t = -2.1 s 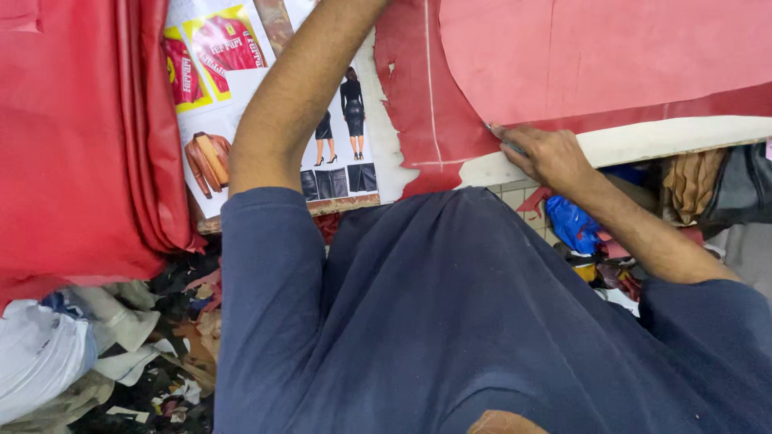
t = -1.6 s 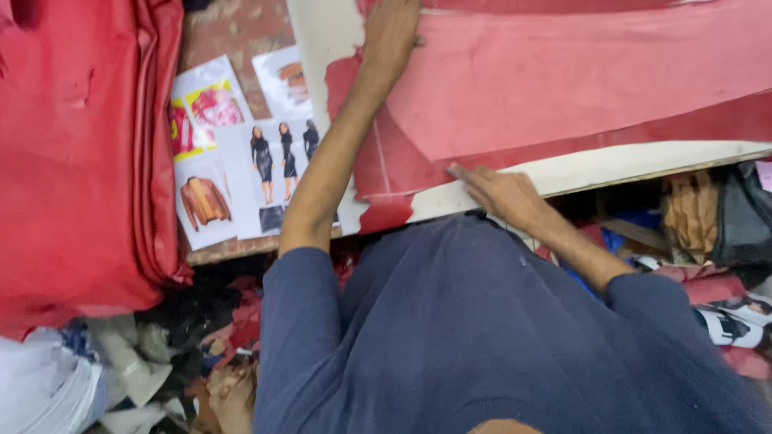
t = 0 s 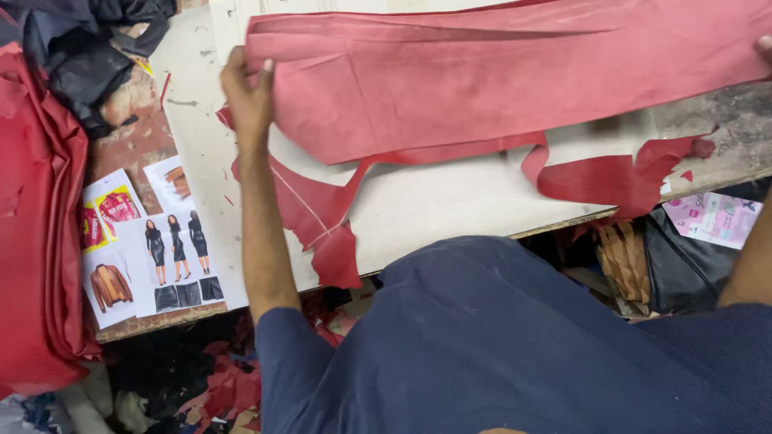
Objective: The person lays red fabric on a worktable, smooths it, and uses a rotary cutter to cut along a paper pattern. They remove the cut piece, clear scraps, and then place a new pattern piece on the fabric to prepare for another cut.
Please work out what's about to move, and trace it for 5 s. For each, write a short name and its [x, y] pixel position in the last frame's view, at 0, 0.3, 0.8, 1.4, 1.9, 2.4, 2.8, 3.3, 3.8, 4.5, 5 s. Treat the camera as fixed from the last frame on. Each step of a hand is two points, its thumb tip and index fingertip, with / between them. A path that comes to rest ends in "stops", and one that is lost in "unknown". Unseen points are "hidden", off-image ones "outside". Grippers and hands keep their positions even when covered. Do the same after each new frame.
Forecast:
blue cutting knife: hidden [624, 74] [575, 183] [475, 217] [495, 226] [530, 232] [594, 255] [676, 416] outside [667, 109] [681, 108]
pinkish-red cut leather panel: [507, 75] [488, 79] [488, 100] [429, 74] [395, 85] [440, 96] [589, 144] [659, 375] outside [747, 225] [747, 225]
ragged red leather offcut: [332, 211] [332, 211] [415, 199] [422, 194] [439, 187] [439, 187] [439, 187] [443, 187] [478, 157] [435, 174] [369, 193]
left hand: [270, 57]/[261, 51] [303, 56]/[286, 39] [307, 71]/[304, 60] [227, 26]/[217, 18] [285, 11]/outside [361, 85]/[333, 61] [545, 211]/[579, 198] [491, 222]/[509, 190] [470, 166]/[485, 162] [374, 141]/[362, 122] [317, 195]/[279, 188]

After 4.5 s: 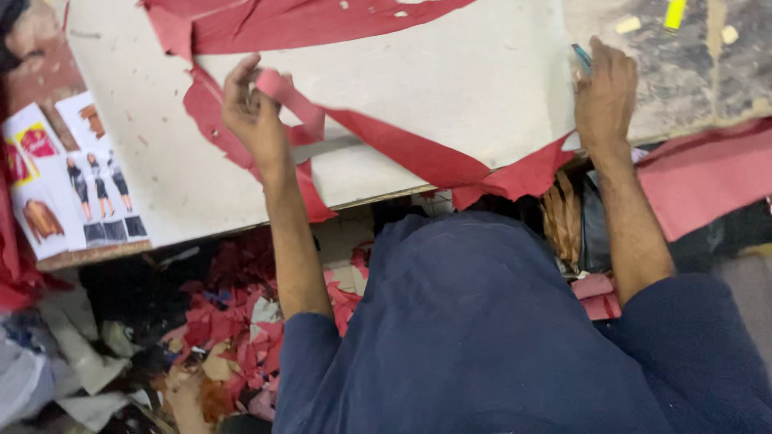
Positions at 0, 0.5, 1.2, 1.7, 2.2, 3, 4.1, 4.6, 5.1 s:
ragged red leather offcut: [332, 118] [283, 137] [263, 11] [208, 5] outside outside stops
left hand: [264, 80]/[246, 58] [237, 138]/[198, 129] [296, 105]/[227, 47] [189, 25]/outside unknown
right hand: [581, 76]/[592, 42] [384, 176]/[377, 121] outside [266, 78]/[244, 36] [338, 123]/[326, 110] [335, 122]/[323, 110] outside outside [590, 70]/[579, 47]

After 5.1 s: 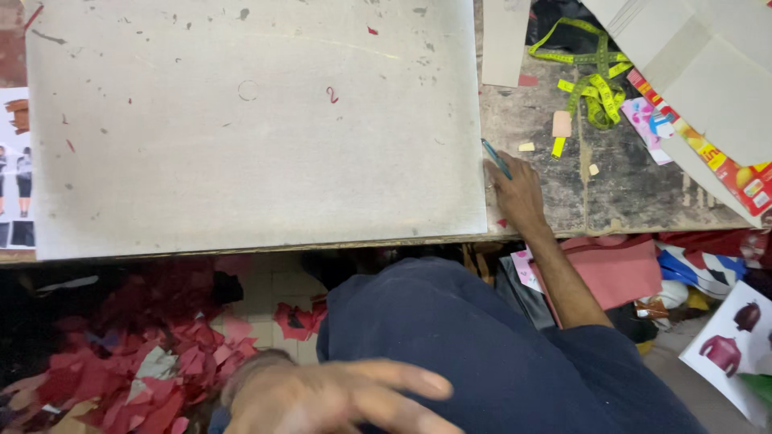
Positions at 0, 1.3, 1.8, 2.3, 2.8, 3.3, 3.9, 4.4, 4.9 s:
whole red leather hide: outside outside outside outside outside outside [228, 8] [336, 130] [305, 289]
right hand: [503, 180]/[496, 161] [205, 221]/[189, 214] outside outside outside outside [274, 92]/[301, 57] [376, 225]/[377, 221] [513, 324]/[520, 323]

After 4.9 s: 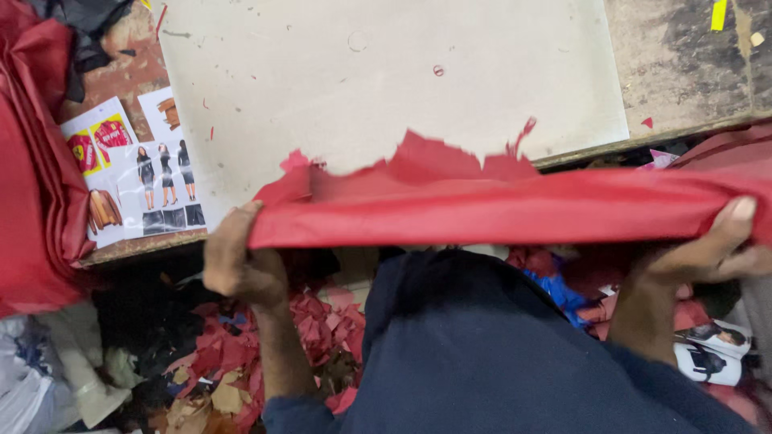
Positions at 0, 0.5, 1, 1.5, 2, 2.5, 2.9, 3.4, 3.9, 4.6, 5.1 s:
whole red leather hide: [482, 205] [417, 98] [420, 93] [413, 108] [316, 88] outside [377, 38] [366, 58] [362, 72] [343, 54] [356, 54]
left hand: [257, 206]/[256, 198] [292, 129]/[268, 107] [360, 181]/[354, 163] [443, 130]/[439, 103] [113, 1]/outside outside [226, 104]/[195, 96] [277, 143]/[262, 134] [256, 148]/[224, 150] [244, 157]/[218, 154] [286, 136]/[263, 113]
right hand: [729, 200]/[733, 201] [482, 161]/[482, 139] [499, 137]/[517, 131] [424, 204]/[411, 199] [651, 34]/[585, 16] outside [533, 62]/[540, 36] [504, 116]/[536, 71] [489, 119]/[485, 100] [412, 41]/outside [198, 168]/[182, 119]

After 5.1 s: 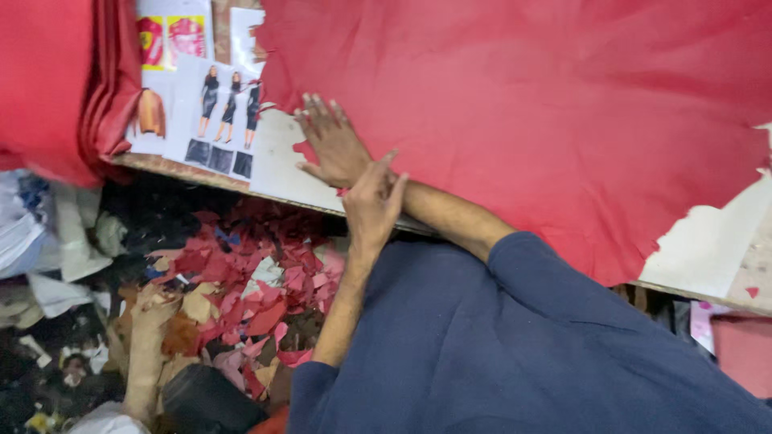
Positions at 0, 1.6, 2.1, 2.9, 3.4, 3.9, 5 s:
whole red leather hide: [519, 108] [511, 120] [488, 116] [498, 90] [493, 102] [494, 107] [521, 137]
left hand: [409, 181]/[397, 148] outside outside outside [296, 111]/[278, 110] [362, 181]/[348, 185] [353, 201]/[329, 200]
right hand: [295, 164]/[300, 102] [769, 67]/[758, 55] unknown

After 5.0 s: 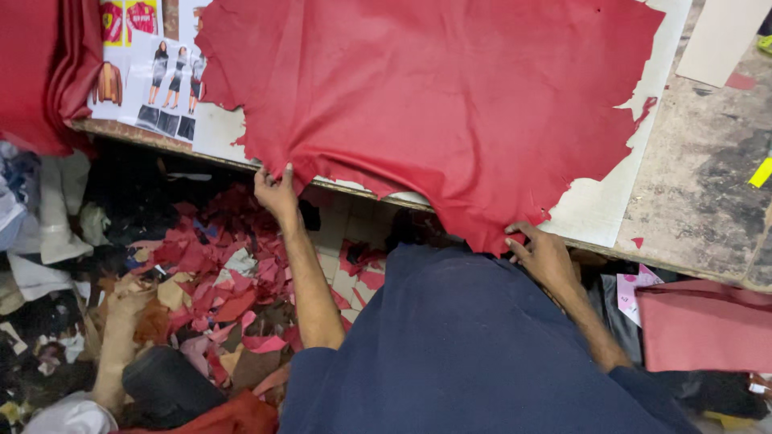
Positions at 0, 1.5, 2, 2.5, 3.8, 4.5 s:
whole red leather hide: [428, 96] [430, 141] [432, 130] [437, 117] [422, 111] [441, 118]
left hand: [287, 159]/[266, 158] [278, 252]/[266, 249] [293, 240]/[264, 237] [251, 62]/[205, 54] [233, 82]/[225, 85] [439, 182]/[465, 160]
right hand: [508, 242]/[509, 232] [605, 245]/[608, 231] [607, 256]/[611, 233] [514, 149]/[542, 108] [582, 133]/[611, 118] [342, 165]/[336, 121]

